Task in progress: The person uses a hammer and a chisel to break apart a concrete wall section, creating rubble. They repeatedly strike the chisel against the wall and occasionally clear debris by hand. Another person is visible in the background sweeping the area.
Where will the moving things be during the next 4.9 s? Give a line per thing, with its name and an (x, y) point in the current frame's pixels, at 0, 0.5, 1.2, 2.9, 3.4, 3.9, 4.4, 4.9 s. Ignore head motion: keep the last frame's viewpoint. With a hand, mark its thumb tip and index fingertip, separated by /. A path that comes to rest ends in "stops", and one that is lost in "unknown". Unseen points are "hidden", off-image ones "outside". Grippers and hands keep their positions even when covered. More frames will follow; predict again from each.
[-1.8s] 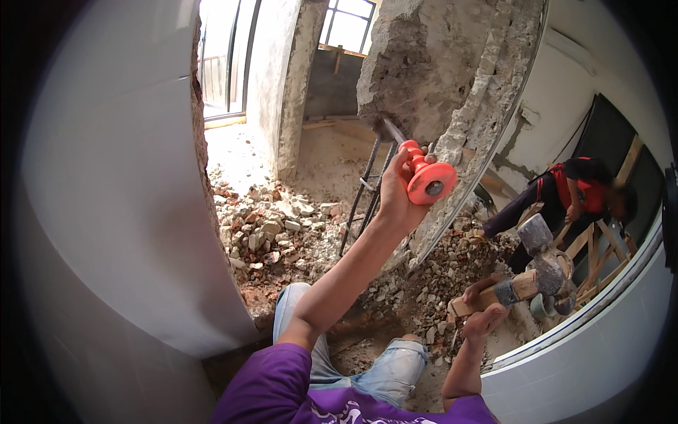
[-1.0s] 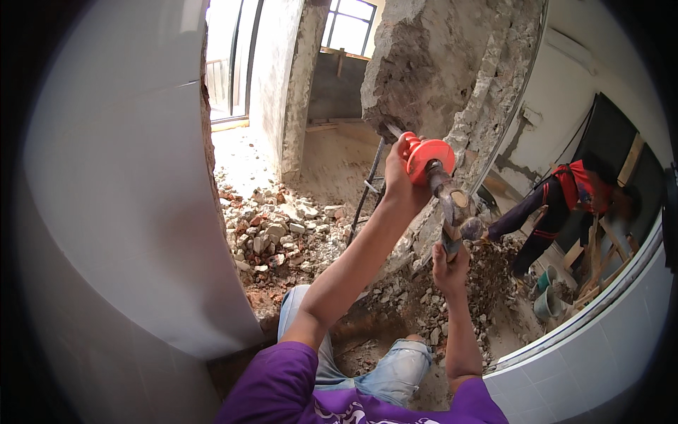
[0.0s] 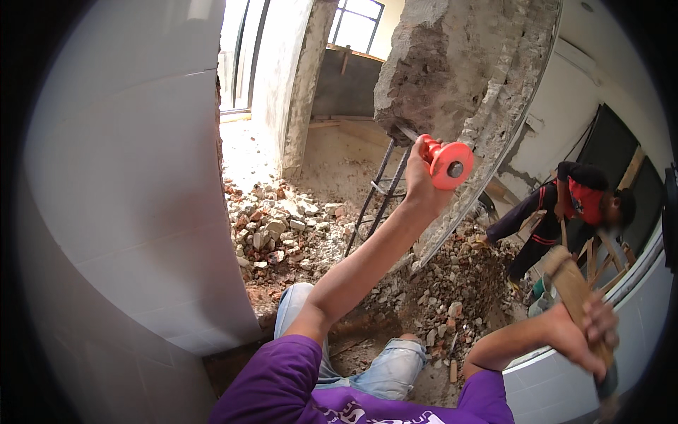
steel chisel with orange-red guard: (433, 154) (382, 184) (428, 247) (273, 289) (309, 354) (310, 369) stops
wooden-handled hammer: (591, 334) (515, 263) (480, 310) (385, 383) (393, 387) (384, 372) (365, 355) (371, 353)
left hand: (425, 140)/(434, 142) (379, 173)/(384, 176) (431, 256)/(435, 253) (281, 286)/(283, 290) (311, 357)/(305, 354) (319, 329)/(318, 328) (395, 191)/(369, 158) (400, 158)/(384, 137)
right hand: (586, 359)/(582, 311) (483, 274)/(475, 268) (468, 319)/(458, 314) (384, 371)/(386, 375) (391, 372)/(392, 377) (382, 363)/(383, 361) (356, 363)/(358, 362) (357, 361)/(360, 359)

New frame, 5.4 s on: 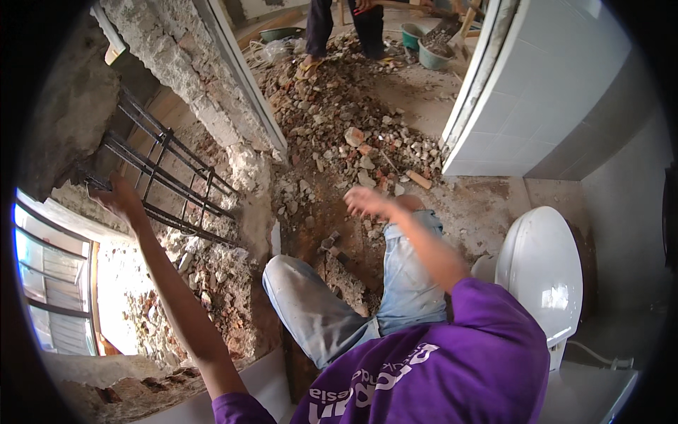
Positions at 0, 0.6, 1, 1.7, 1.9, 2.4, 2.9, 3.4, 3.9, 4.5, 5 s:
wooden-handled pointed trowel: (409, 174) (406, 183) (351, 169) (327, 195) (315, 209) (306, 198) (302, 232) (293, 210) (289, 206) (291, 198) (298, 205)
left hand: (114, 169)/(95, 181) (99, 177)/(89, 184) (99, 181)/(88, 189) (108, 170)/(95, 179) (108, 168)/(93, 178) (104, 170)/(94, 179) (107, 171)/(92, 180) (108, 172)/(92, 179) (108, 171)/(92, 178) (110, 168)/(97, 175) (111, 166)/(98, 172)
right hand: (352, 200)/(350, 199) (420, 192)/(423, 176) (367, 180)/(367, 175) (334, 199)/(329, 196) (323, 206)/(330, 205) (317, 202)/(324, 200) (299, 223)/(305, 220) (294, 212)/(298, 209) (289, 207)/(293, 204) (290, 201)/(296, 200) (298, 205)/(304, 202)

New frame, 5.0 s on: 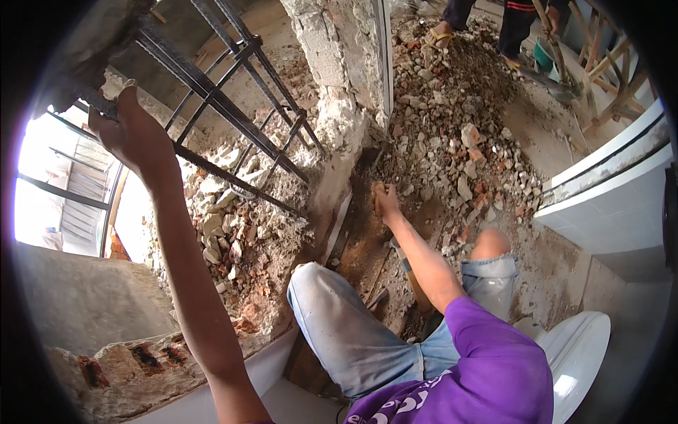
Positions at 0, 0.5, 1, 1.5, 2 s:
wooden-handled pointed trowel: (376, 184) (371, 179) (368, 190) (379, 191) (385, 216)
right hand: (377, 185)/(382, 183) (370, 184)/(374, 182) (371, 193)/(375, 189) (377, 183)/(379, 184) (391, 219)/(401, 215)

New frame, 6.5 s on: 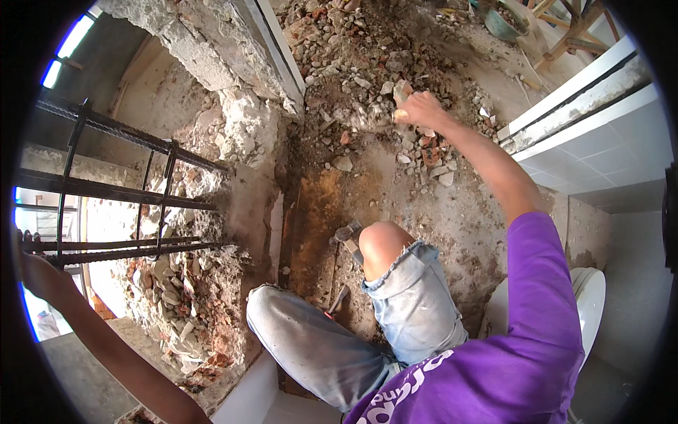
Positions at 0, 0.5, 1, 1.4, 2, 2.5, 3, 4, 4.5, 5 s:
wooden-handled hammer: (353, 247) (353, 247) (353, 247) (353, 247) (353, 247) (353, 247) (353, 247) (353, 247) (367, 228) (399, 262)
wooden-handled pointed trowel: (399, 112) (350, 171) (338, 134) (340, 135) (324, 150) (348, 135) (352, 120) (359, 103) (369, 226) (367, 227)
right hand: (396, 120)/(407, 111) (369, 162)/(370, 153) (353, 139)/(361, 136) (344, 138)/(356, 137) (330, 150)/(339, 148) (361, 131)/(368, 126) (372, 119)/(377, 113) (380, 110)/(388, 102) (368, 232)/(373, 223) (385, 246)/(392, 230)

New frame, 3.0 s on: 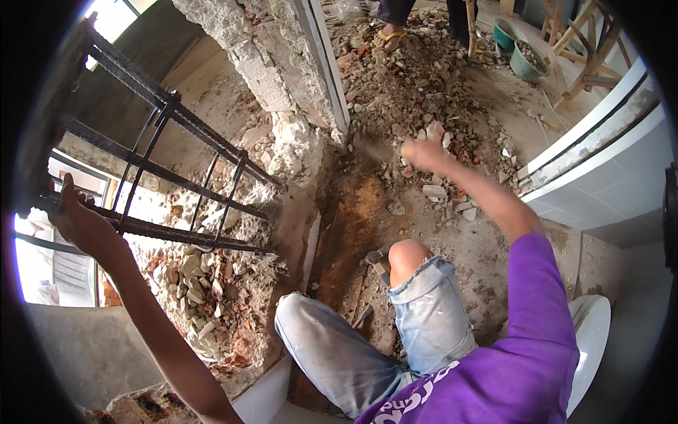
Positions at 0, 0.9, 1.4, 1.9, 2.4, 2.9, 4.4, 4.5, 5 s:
wooden-handled hammer: (381, 271) (381, 271) (395, 254) (421, 286) (480, 311) hidden (476, 308) stops
wooden-handled pointed trowel: (390, 155) (396, 141) (403, 250) (406, 254) (476, 269) (340, 246) (346, 185) (354, 177) (350, 204)
left hand: (69, 173)/(70, 190) (67, 176)/(68, 173) unknown
right hand: (408, 155)/(412, 151) (414, 148)/(422, 141) (395, 258)/(400, 250) (409, 272)/(417, 257) (480, 279)/(490, 273) (355, 231)/(365, 223) (348, 180)/(363, 169) (359, 180)/(370, 168) (357, 200)/(364, 193)

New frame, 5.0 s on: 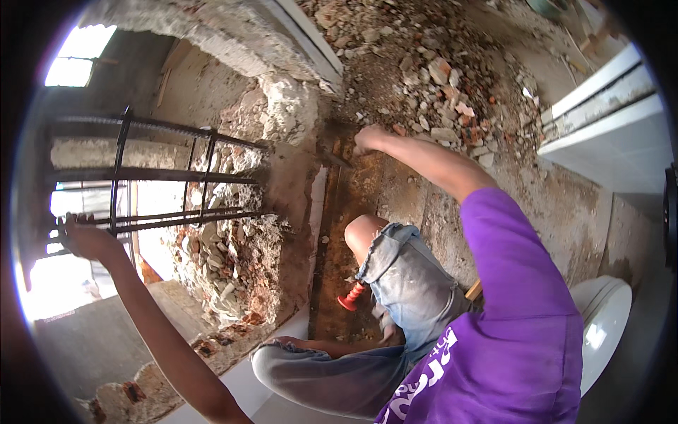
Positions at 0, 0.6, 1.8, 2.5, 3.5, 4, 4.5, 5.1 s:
wooden-handled hammer: (475, 289) (475, 289) (498, 272) (466, 158) (342, 192) (513, 192) (469, 153) (398, 145)
wooden-handled pointed trowel: (347, 157) (457, 196) (472, 191) stops
left hand: (70, 218)/(70, 214) (64, 227)/(66, 226) (69, 215)/(68, 216) (78, 204)/(72, 212) (73, 210)/(67, 212) (73, 226)/(66, 222) (72, 213)/(67, 212) (75, 217)/(70, 221)
right hand: (360, 149)/(368, 141) (445, 218)/(454, 207) (478, 282)/(494, 276) (440, 150)/(427, 158) (339, 174)/(340, 189) (459, 157)/(451, 159) (419, 156)/(419, 158) (376, 156)/(377, 156)

